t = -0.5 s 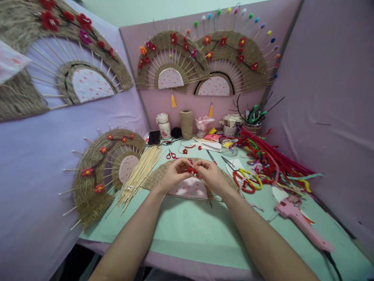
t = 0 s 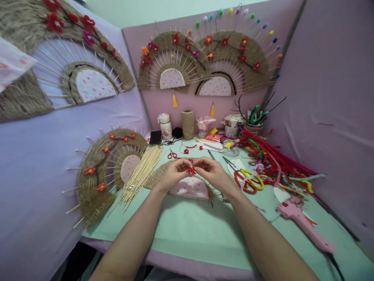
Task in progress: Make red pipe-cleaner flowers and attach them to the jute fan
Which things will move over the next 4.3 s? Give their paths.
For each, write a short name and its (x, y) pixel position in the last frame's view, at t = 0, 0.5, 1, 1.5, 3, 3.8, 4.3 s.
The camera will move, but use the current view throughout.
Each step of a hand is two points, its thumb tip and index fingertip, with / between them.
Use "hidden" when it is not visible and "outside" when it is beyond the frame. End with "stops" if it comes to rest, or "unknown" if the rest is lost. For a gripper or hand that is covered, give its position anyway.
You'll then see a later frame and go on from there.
red pipe-cleaner flower: (192, 170) (191, 173) (193, 170) (194, 168) (199, 162) (200, 160) (203, 157)
left hand: (193, 173)/(191, 167) (194, 178)/(192, 171) (193, 175)/(193, 167) (193, 174)/(194, 167) (178, 165)/(174, 164) (178, 157)/(178, 156) (174, 156)/(171, 158)
right hand: (196, 168)/(194, 166) (197, 171)/(195, 173) (198, 168)/(197, 170) (197, 166)/(197, 169) (200, 163)/(200, 164) (202, 161)/(202, 163) (205, 159)/(205, 160)

